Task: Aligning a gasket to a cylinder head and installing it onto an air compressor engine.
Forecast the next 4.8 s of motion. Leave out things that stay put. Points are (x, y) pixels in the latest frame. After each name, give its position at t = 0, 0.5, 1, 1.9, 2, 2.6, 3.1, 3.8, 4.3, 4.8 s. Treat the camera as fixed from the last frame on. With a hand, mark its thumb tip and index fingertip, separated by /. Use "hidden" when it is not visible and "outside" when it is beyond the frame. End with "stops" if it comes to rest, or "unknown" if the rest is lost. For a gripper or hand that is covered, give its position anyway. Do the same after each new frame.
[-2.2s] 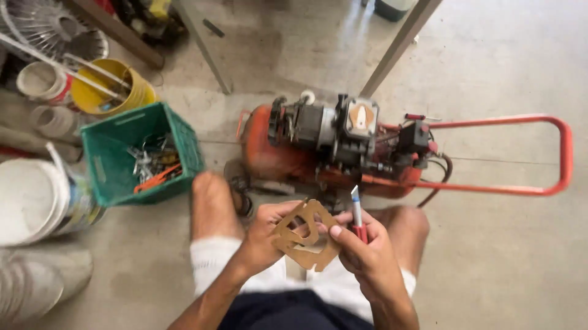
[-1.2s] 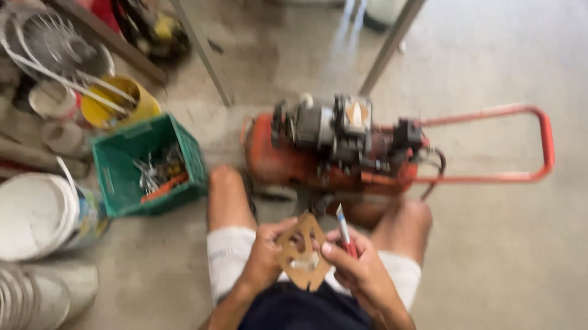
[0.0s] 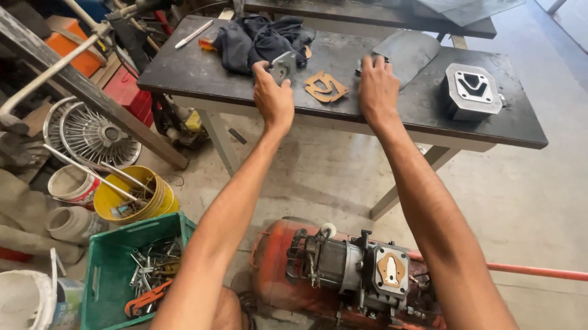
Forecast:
brown cut-out cardboard gasket: (325, 88) (373, 116) outside outside outside outside outside outside outside outside
red-handled craft knife: (438, 120) (476, 159) (476, 159) hidden hidden hidden hidden hidden hidden hidden
gray metal valve plate: (283, 68) (291, 247) outside outside outside outside outside outside outside outside
left hand: (286, 83)/(268, 64) (272, 235)/(281, 225) outside outside outside outside outside outside outside outside
right hand: (369, 74)/(371, 67) (392, 118)/(398, 116) outside outside outside outside outside outside outside outside

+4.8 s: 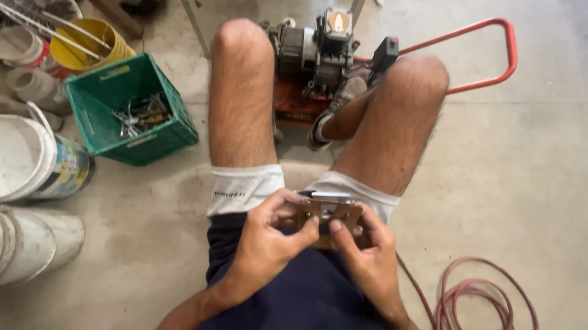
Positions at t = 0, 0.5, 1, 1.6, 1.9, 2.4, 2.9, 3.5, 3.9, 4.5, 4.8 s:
brown cut-out cardboard gasket: (329, 222) (328, 218) (326, 212) (330, 209) (332, 207) (331, 216) (325, 223) (325, 230) (325, 228) (319, 227) (319, 217)
gray metal valve plate: (328, 215) (328, 213) (326, 210) (330, 206) (332, 204) (331, 214) (325, 221) (325, 227) (325, 226) (318, 224) (319, 215)
left hand: (316, 224)/(311, 206) (314, 220)/(313, 193) (312, 218)/(310, 183) (314, 222)/(308, 179) (320, 238)/(312, 183) (318, 246)/(319, 186) (298, 225)/(314, 197) (297, 235)/(302, 207) (296, 232)/(306, 216) (297, 219)/(302, 216) (302, 219)/(303, 219)
right hand: (334, 226)/(334, 206) (337, 221)/(332, 198) (350, 216)/(336, 202) (342, 224)/(341, 194) (343, 227)/(371, 183) (334, 243)/(350, 192) (329, 250)/(341, 200) (332, 254)/(338, 209) (332, 252)/(335, 207) (332, 243)/(339, 198) (325, 228)/(329, 195)

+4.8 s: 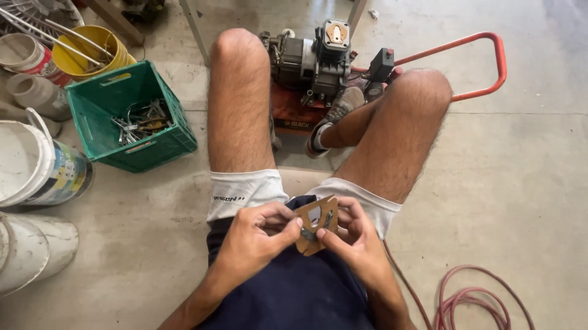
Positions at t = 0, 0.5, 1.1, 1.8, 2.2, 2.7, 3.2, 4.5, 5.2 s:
brown cut-out cardboard gasket: (315, 225) (317, 206) (323, 127) (335, 16) (322, 60) (322, 59) (325, 50) (318, 72) (317, 69)
gray metal valve plate: (315, 224) (316, 206) (323, 128) (335, 16) (322, 61) (322, 60) (325, 51) (318, 73) (317, 70)
left hand: (299, 228)/(300, 228) (309, 205)/(310, 202) (325, 139)/(311, 132) (323, 10)/(318, 15) (309, 59)/(307, 65) (310, 56)/(309, 60) (315, 39)/(309, 33) (315, 79)/(317, 55) (313, 78)/(315, 54)
right hand: (321, 237)/(325, 204) (325, 214)/(331, 186) (346, 121)/(338, 121) (343, 24)/outside (328, 81)/(333, 36) (324, 60)/(332, 20) (340, 51)/(339, 51) (328, 74)/(330, 70) (327, 68)/(331, 67)

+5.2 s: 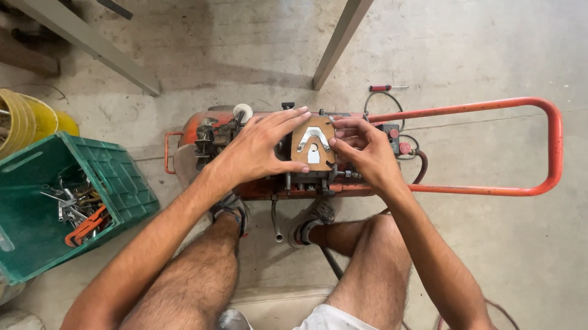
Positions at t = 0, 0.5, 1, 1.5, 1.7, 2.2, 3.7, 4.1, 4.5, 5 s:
brown cut-out cardboard gasket: (313, 143) (313, 143) (312, 142) (308, 141) (312, 142) (316, 139) (306, 129) (307, 124) (308, 131) (307, 140)
gray metal valve plate: (313, 145) (313, 145) (312, 143) (308, 143) (312, 144) (315, 141) (306, 131) (307, 126) (308, 133) (307, 141)
left hand: (309, 174)/(309, 115) (309, 173)/(310, 115) (308, 171)/(308, 114) (305, 170)/(305, 112) (310, 172)/(307, 113) (319, 159)/(300, 109) (308, 147)/(290, 116) (306, 141)/(295, 114) (298, 128)/(291, 113) (294, 129)/(295, 117)
right hand: (329, 141)/(335, 125) (329, 143)/(335, 125) (327, 141)/(333, 123) (326, 140)/(331, 123) (328, 142)/(333, 124) (314, 162)/(332, 129) (306, 151)/(325, 126) (307, 144)/(323, 122) (320, 145)/(329, 130) (326, 148)/(329, 140)

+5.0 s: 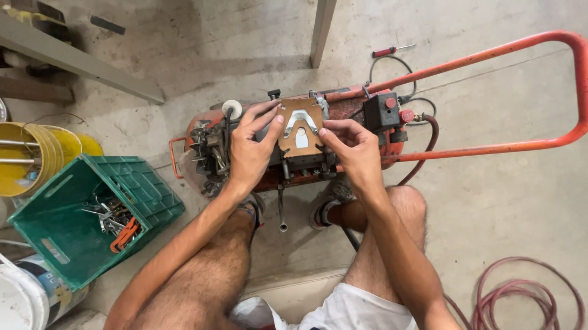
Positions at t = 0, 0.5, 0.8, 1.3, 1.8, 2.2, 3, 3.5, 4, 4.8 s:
brown cut-out cardboard gasket: (300, 126) (299, 128) (299, 126) (298, 126) (300, 128) (300, 119) (318, 138) (357, 125) (351, 126) (346, 128)
gray metal valve plate: (300, 127) (299, 129) (299, 127) (298, 127) (301, 126) (301, 121) (319, 137) (357, 123) (351, 125) (345, 127)
left hand: (283, 118)/(283, 105) (283, 120)/(279, 106) (281, 119)/(278, 108) (282, 117)/(279, 103) (289, 122)/(282, 100) (280, 115)/(270, 94) (313, 167)/(314, 161) (309, 160)/(309, 154) (297, 145)/(289, 111) (296, 142)/(285, 104)
right hand: (323, 130)/(327, 122) (321, 132)/(325, 124) (318, 132)/(323, 125) (316, 130)/(322, 123) (320, 130)/(325, 125) (337, 131)/(326, 119) (337, 133)/(339, 120) (369, 123)/(366, 116) (365, 121)/(362, 117) (362, 124)/(359, 118)

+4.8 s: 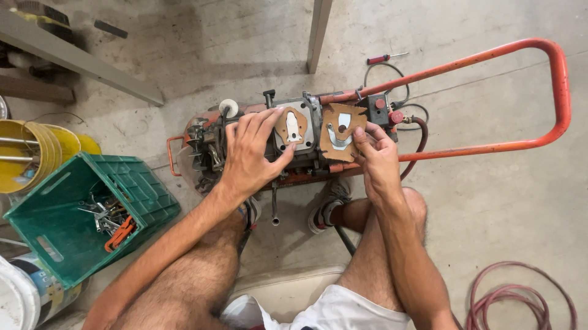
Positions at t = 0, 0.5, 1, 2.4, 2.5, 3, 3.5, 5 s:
brown cut-out cardboard gasket: (343, 132) (409, 158) (405, 155) (394, 152) (394, 153) (316, 126) (300, 123) (297, 124)
gray metal valve plate: (342, 131) (401, 172) (397, 169) (387, 167) (387, 167) (316, 125) (300, 122) (296, 122)
left hand: (293, 144)/(284, 108) (296, 142)/(279, 104) (295, 142)/(278, 105) (295, 144)/(288, 104) (295, 145)/(288, 103) (289, 133)/(291, 116) (280, 129)/(279, 122) (281, 129)/(271, 123)
right hand: (358, 129)/(355, 123) (383, 139)/(384, 143) (374, 139)/(378, 141) (373, 142)/(368, 140) (376, 144)/(368, 141) (329, 123)/(332, 113) (309, 130)/(320, 107) (303, 129)/(316, 111)

